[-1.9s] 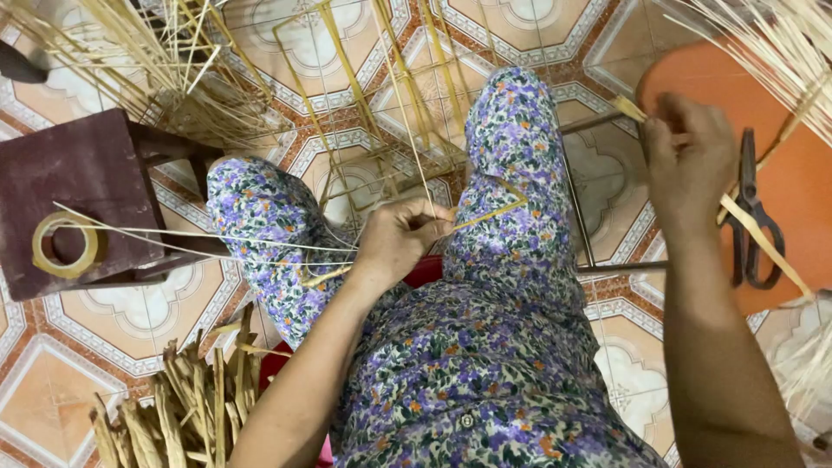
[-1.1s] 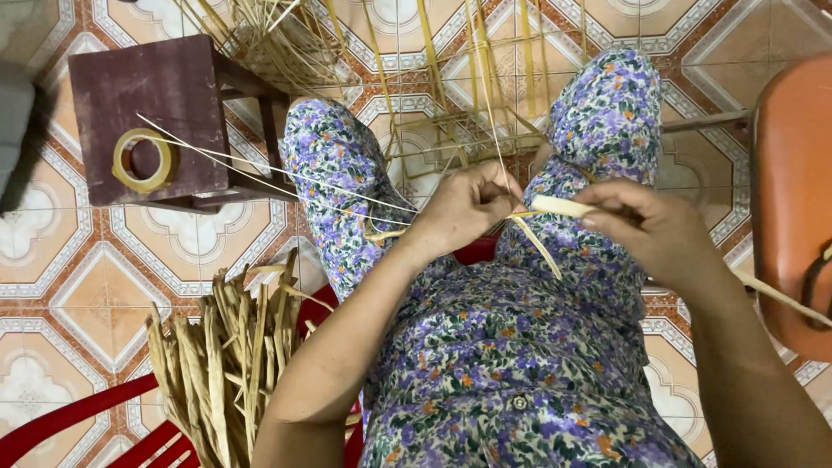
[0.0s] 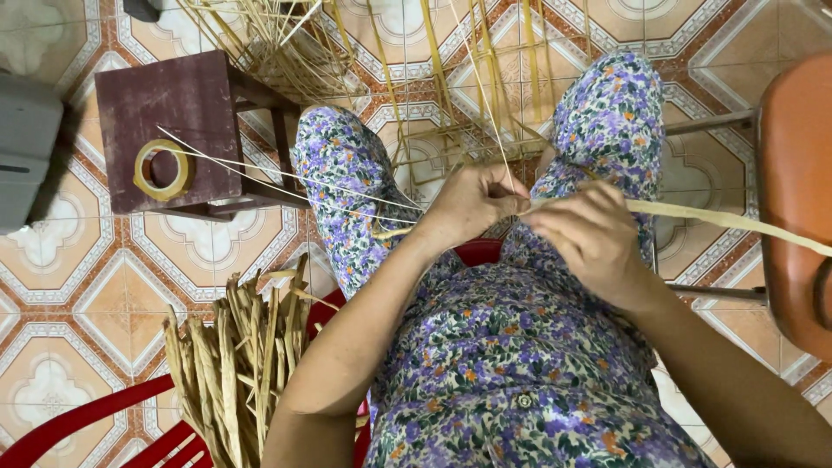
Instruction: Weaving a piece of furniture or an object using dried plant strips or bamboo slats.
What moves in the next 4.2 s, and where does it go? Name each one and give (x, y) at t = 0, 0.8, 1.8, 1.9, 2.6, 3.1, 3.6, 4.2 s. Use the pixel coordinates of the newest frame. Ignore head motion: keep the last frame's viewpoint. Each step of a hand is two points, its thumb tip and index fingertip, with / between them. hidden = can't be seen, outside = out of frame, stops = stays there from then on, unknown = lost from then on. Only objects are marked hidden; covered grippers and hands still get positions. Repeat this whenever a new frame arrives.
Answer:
yellow wire basket frame: (468, 130) (474, 123) (474, 128) (474, 128) (473, 129) (476, 129) (486, 124) (515, 107)
flat dried plant strip: (695, 214) (702, 192) (704, 193) (708, 194) (691, 164) (667, 139) (579, 232) (647, 53)
left hand: (524, 206)/(523, 201) (524, 207)/(520, 199) (535, 203)/(530, 195) (534, 200)/(533, 192) (533, 192)/(517, 176) (536, 191)/(515, 171) (525, 172)/(543, 108) (527, 196)/(527, 209)
right hand: (530, 230)/(533, 222) (588, 181)/(583, 183) (566, 209)/(569, 203) (568, 203)/(566, 196) (585, 159)/(584, 164) (525, 207)/(521, 179) (589, 242)/(586, 246) outside

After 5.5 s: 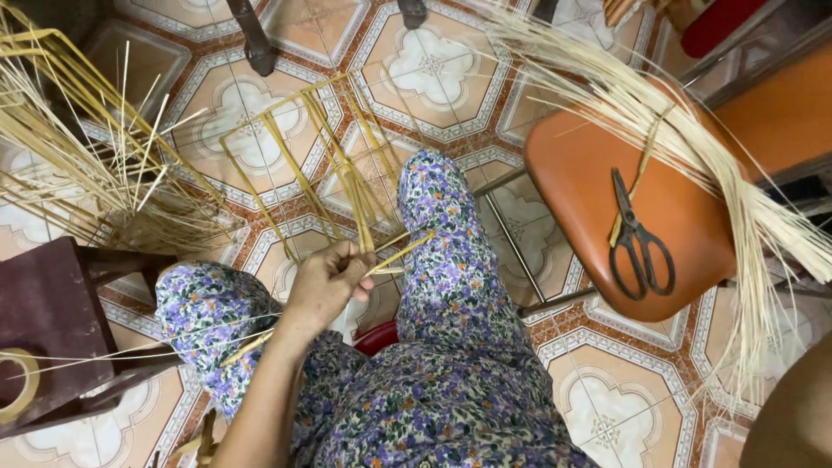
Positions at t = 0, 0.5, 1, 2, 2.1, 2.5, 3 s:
flat dried plant strip: (354, 195) (351, 198) (335, 202) (345, 201) stops
thin pale reed: hidden hidden (825, 135) (744, 169) (741, 169) (715, 172) (734, 160)

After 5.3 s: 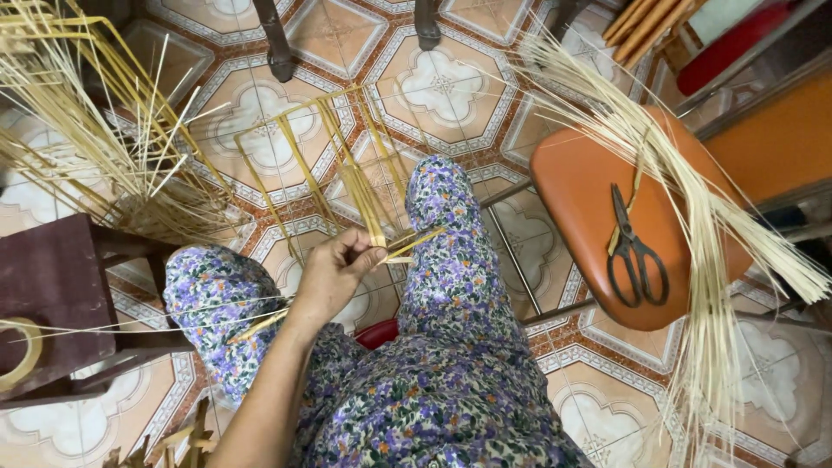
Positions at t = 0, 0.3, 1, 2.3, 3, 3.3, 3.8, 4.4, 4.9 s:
yellow wire basket frame: (341, 202) (325, 211) (312, 203) (320, 204) (321, 203) stops
flat dried plant strip: (356, 189) (357, 163) (328, 202) (410, 270) (407, 174) (420, 202) (443, 273) (420, 256) (410, 284)
thin pale reed: hidden hidden (499, 233) (495, 212) (546, 203) (500, 207) (506, 205) (509, 209) (519, 205)
left hand: (382, 254)/(376, 254) (386, 255)/(378, 253) (388, 259)/(376, 246) (390, 268)/(389, 256) (398, 267)/(390, 255) (401, 256)/(395, 259) (400, 278)/(405, 252) (393, 253)/(394, 245) (408, 228)/(413, 233)

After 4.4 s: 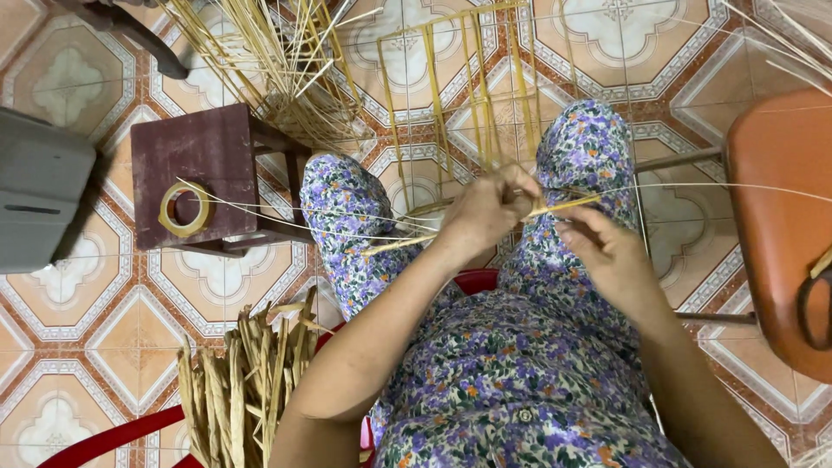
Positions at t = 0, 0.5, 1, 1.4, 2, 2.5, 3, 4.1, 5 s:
yellow wire basket frame: (464, 127) (463, 126) (461, 122) (465, 124) (465, 127) (463, 128) (470, 125) (478, 137) (479, 137)
flat dried plant strip: (553, 214) (527, 241) (549, 233) (604, 239) (580, 151) (553, 179) (656, 260) (542, 152) (539, 154)
thin pale reed: (695, 185) (712, 182) (576, 81) (482, 74) (554, 87) (523, 69) (341, 233) (309, 227) (300, 228)
left hand: (523, 204)/(526, 196) (550, 180)/(551, 187) (546, 126)/(555, 135) (546, 207)/(543, 183) (549, 196)/(542, 188) (528, 150)/(532, 163) (462, 137)/(386, 108) (538, 194)/(536, 206) (533, 195)/(529, 208)
right hand: (565, 228)/(551, 217) (525, 227)/(510, 228) (556, 232)/(544, 252) (619, 192)/(583, 197) (589, 220)/(578, 208) (569, 227)/(566, 226) (647, 199)/(607, 201) outside unknown

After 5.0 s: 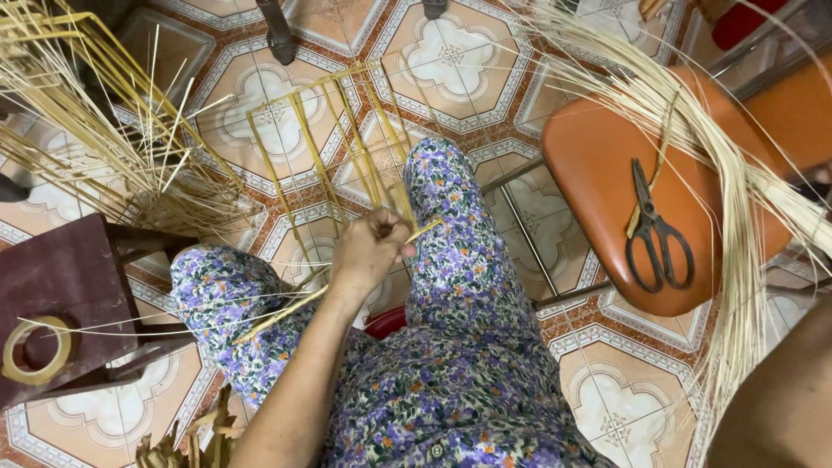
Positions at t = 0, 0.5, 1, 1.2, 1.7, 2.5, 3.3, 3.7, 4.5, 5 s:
yellow wire basket frame: (341, 189) (339, 193) (330, 199) (331, 200) (328, 193) (362, 185) (334, 190) stops
flat dried plant strip: (398, 189) (396, 182) (386, 173) (390, 177) (397, 167) (385, 177) (391, 164) (385, 191) (379, 172) (422, 266)
thin pale reed: (182, 322) (180, 330) (178, 336) (190, 334) (189, 327) (222, 319) (207, 319) (203, 314) (204, 318) (201, 320)
thin pale reed: hidden hidden (769, 69) (541, 155) (450, 154) (388, 241) (441, 175) (463, 149) (471, 140) (484, 141)
left hand: (405, 225)/(406, 236) (403, 229)/(406, 230) (406, 230)/(406, 229) (413, 231)/(412, 227) (417, 233)/(416, 229) (402, 226)/(404, 224) (416, 232)/(410, 227) (420, 232)/(415, 220) (420, 223)/(407, 220) (427, 246)/(426, 237)

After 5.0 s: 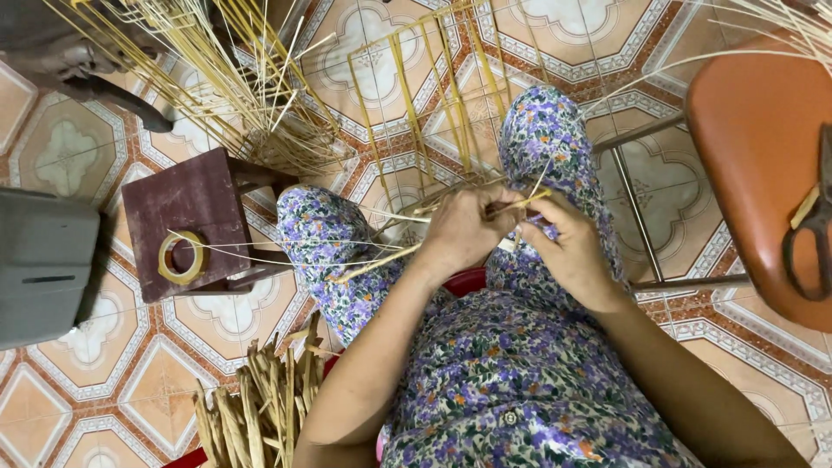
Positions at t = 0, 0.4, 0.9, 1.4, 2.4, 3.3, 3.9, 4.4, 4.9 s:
flat dried plant strip: (510, 234) (545, 216) (654, 278) (568, 78) (579, 170) (566, 237) (609, 180) (551, 197) (585, 133)
thin pale reed: (611, 94) (613, 87) (614, 89) (631, 77) (635, 79) (627, 87) (694, 192) (697, 129) (707, 157)
left hand: (520, 213)/(519, 202) (507, 207)/(517, 196) (511, 209)/(517, 192) (525, 205)/(515, 191) (530, 209)/(525, 184) (558, 173)/(548, 178) (538, 186)/(522, 180) (526, 191)/(525, 183) (546, 190)/(531, 181)
right hand: (523, 224)/(519, 199) (540, 224)/(542, 206) (590, 222)/(583, 235) (570, 104)/(527, 118) (549, 135)/(529, 145) (567, 206)/(551, 219) (576, 141)/(557, 150) (575, 178)/(553, 182) (597, 129)/(576, 143)

